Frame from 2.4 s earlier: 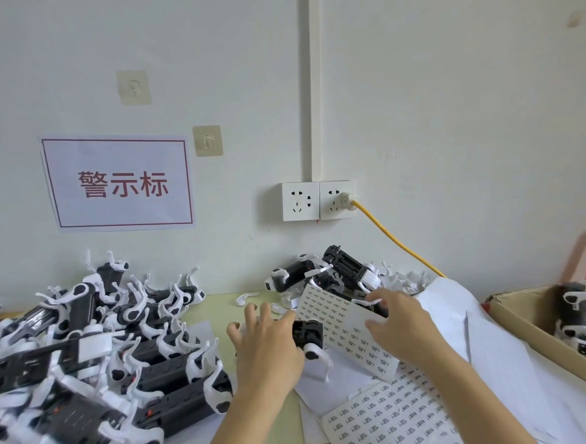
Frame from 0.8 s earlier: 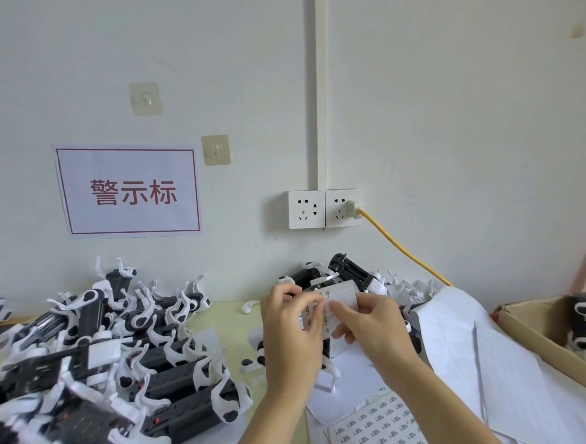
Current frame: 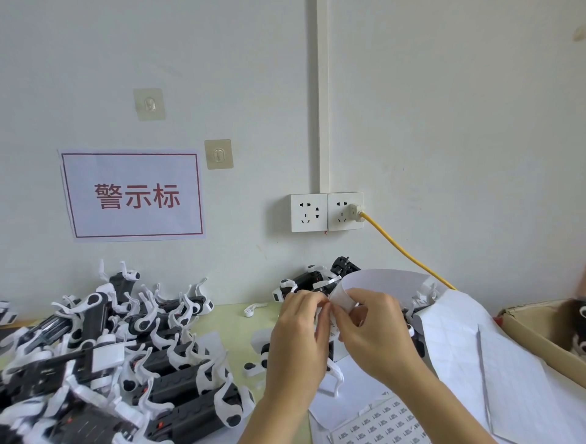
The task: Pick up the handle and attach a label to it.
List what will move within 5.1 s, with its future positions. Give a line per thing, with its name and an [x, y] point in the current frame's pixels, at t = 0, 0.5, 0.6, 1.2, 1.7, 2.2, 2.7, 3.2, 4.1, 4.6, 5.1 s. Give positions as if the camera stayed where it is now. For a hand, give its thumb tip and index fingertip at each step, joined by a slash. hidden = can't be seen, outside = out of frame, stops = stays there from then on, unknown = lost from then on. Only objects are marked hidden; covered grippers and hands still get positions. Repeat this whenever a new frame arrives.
black handle with white legs: [298, 354] [298, 354] [298, 354] [298, 354] [298, 354] [298, 354] [298, 354] [298, 354] [298, 354] [312, 345] [299, 316]
white sheet of printed labels: [362, 286] [362, 285] [359, 285] [357, 286] [358, 284] [363, 284] [363, 304] [378, 345] [414, 345] stops
small printed label: hidden hidden hidden hidden hidden [328, 305] [303, 297] [302, 299] [327, 302] [359, 298] [337, 305]
left hand: [323, 302]/[327, 302] [327, 305]/[329, 306] [327, 306]/[331, 305] [324, 310]/[326, 318] [328, 306]/[333, 305] [326, 303]/[335, 313] [302, 298]/[311, 302] [302, 300]/[310, 306] [298, 303]/[317, 293] [290, 358]/[306, 317] [317, 316]/[299, 308]
right hand: [334, 305]/[339, 327] [336, 308]/[339, 326] [339, 307]/[347, 326] [337, 311]/[345, 329] [340, 305]/[338, 321] [347, 311]/[344, 325] [376, 298]/[383, 309] [398, 310]/[394, 302] [335, 303]/[323, 301] [364, 298]/[357, 313] [337, 304]/[342, 315]

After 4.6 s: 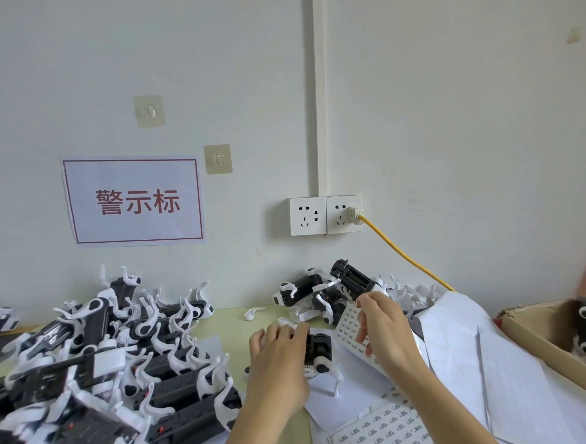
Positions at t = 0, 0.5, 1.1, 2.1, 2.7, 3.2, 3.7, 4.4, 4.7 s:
black handle with white legs: [311, 348] [298, 320] [316, 338] stops
small printed label: [358, 301] [335, 308] [327, 331] [325, 340] [327, 340] [326, 339] [328, 338] [328, 335] [327, 333]
left hand: [290, 361]/[306, 320] [317, 319]/[298, 312] [329, 349]/[322, 328] [334, 345]/[324, 335] [342, 344]/[326, 333] [339, 345]/[326, 333] [333, 335]/[325, 330] stops
right hand: [363, 300]/[356, 316] [336, 307]/[340, 318] [330, 327]/[334, 337] [325, 334]/[328, 341] [327, 328]/[326, 330] [326, 328]/[326, 330] [326, 328]/[326, 328] [326, 323]/[327, 325] [331, 323]/[338, 333]

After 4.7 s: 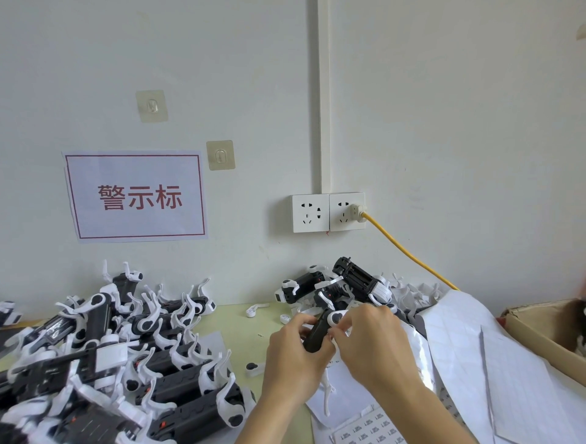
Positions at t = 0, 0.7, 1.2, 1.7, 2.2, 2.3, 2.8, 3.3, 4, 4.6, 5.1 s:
black handle with white legs: [316, 334] [310, 328] [310, 327] [326, 327] [329, 325] [329, 323] [327, 302] [322, 305] [329, 309] [386, 331] hidden
small printed label: [330, 330] hidden hidden hidden hidden hidden [344, 297] [334, 310] [344, 310] [412, 326] hidden
left hand: [333, 334]/[326, 326] [321, 322]/[317, 320] [308, 315]/[308, 314] [326, 314]/[325, 311] [333, 310]/[332, 312] [334, 312]/[335, 313] [313, 299]/[316, 320] [293, 295]/[302, 299] [293, 295]/[301, 303] [298, 308]/[321, 324] [329, 323]/[337, 324]
right hand: [334, 321]/[340, 331] [337, 322]/[309, 311] [347, 323]/[313, 309] [341, 291]/[344, 272] [338, 291]/[331, 279] [342, 288]/[334, 277] [361, 279]/[350, 272] [350, 299]/[340, 293] [354, 291]/[344, 299] [401, 301]/[400, 320] [470, 279]/[454, 280]

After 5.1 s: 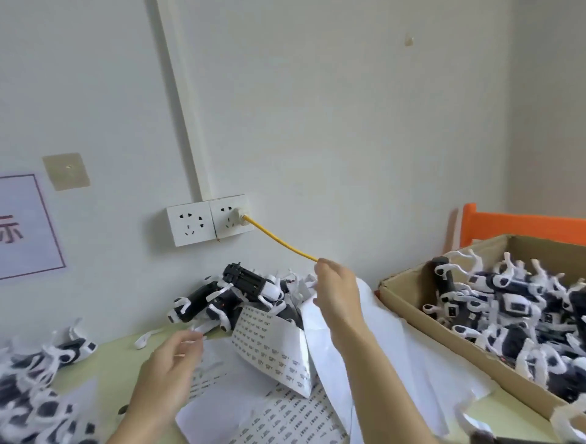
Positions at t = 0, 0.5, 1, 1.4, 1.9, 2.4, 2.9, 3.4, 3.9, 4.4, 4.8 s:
white sheet of printed labels: [273, 350] [273, 350] [273, 350] [273, 350] [273, 350] [239, 353] [166, 346] [155, 367] [186, 331] [172, 328] [180, 330]
black handle with white legs: outside outside outside [118, 339] [147, 360] [119, 371] [40, 402] stops
left hand: [200, 340]/[209, 339] [102, 367]/[97, 364] outside/[100, 426] [133, 315]/[98, 309] [154, 349]/[116, 364] [166, 345]/[140, 343] [184, 325]/[169, 328] [160, 328]/[138, 331] [183, 333]/[190, 342] [158, 328]/[146, 345] [180, 339]/[185, 340]
right hand: [318, 268]/[309, 271] [209, 328]/[192, 320] [195, 347]/[184, 335] [214, 353]/[209, 337] [244, 321]/[233, 303] [262, 340]/[260, 312] [201, 311]/[192, 318] [181, 348]/[172, 350] [205, 310]/[198, 318] [186, 338]/[184, 346] [188, 342]/[179, 350]

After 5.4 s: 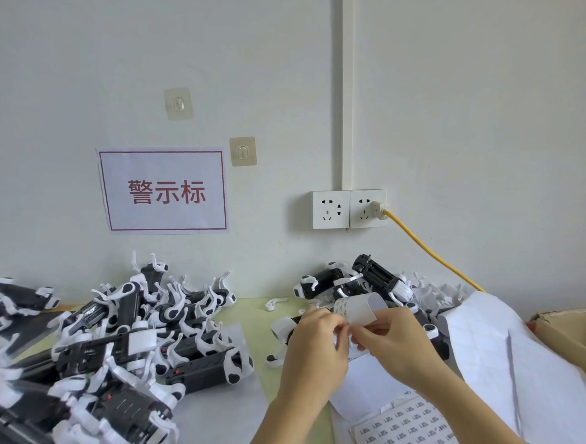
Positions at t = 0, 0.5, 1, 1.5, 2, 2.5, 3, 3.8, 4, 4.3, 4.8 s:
white sheet of printed labels: [359, 309] [356, 308] [364, 312] [389, 316] [399, 403] stops
black handle with white legs: [291, 330] [291, 330] [291, 330] [291, 330] [291, 330] [291, 330] [321, 324] [328, 319] [335, 321] stops
small printed label: hidden hidden [351, 328] [330, 307] [324, 305] [316, 301] [347, 318] [343, 320] [342, 325] [345, 323] [346, 321]
left hand: [344, 320]/[349, 327] [345, 324]/[350, 331] [349, 327]/[359, 333] [325, 308]/[333, 314] [317, 307]/[325, 312] [313, 305]/[324, 312] [322, 335]/[318, 300] [341, 329]/[326, 287] [350, 331]/[335, 286] [347, 331]/[335, 287] [351, 323]/[337, 287]
right hand: [351, 328]/[348, 342] [354, 330]/[351, 344] [362, 335]/[357, 343] [405, 301]/[406, 332] [353, 324]/[317, 304] [339, 343]/[300, 316] [349, 324]/[351, 326] [347, 319]/[348, 328] [347, 321]/[347, 332] [349, 319]/[351, 330] [351, 314]/[350, 323]

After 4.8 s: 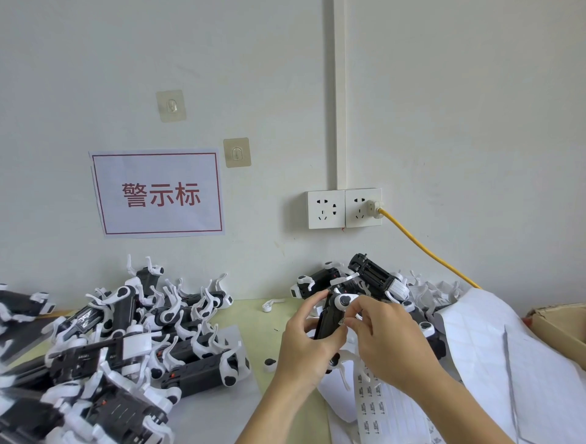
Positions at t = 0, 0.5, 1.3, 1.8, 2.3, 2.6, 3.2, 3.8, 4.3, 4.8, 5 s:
black handle with white legs: [328, 320] [327, 320] [322, 320] [313, 320] [325, 315] [325, 314] [342, 299] [328, 295] [324, 303] [336, 307] [337, 313]
small printed label: [342, 320] [341, 318] [328, 312] hidden hidden hidden [356, 298] [340, 298] [332, 313] [348, 312] [343, 318]
left hand: [346, 323]/[333, 287] [342, 319]/[334, 288] [331, 316]/[323, 289] [315, 301]/[313, 298] [345, 312]/[340, 287] [344, 310]/[341, 289] [341, 309]/[329, 287] [306, 291]/[300, 285] [298, 295]/[302, 287] [299, 302]/[312, 303] [299, 310]/[315, 309]
right hand: [347, 313]/[345, 322] [343, 309]/[341, 317] [351, 330]/[320, 312] [364, 313]/[338, 295] [341, 302]/[334, 276] [334, 308]/[332, 282] [367, 291]/[363, 274] [362, 283]/[364, 271] [338, 300]/[342, 286] [364, 293]/[346, 298] [358, 302]/[345, 306]

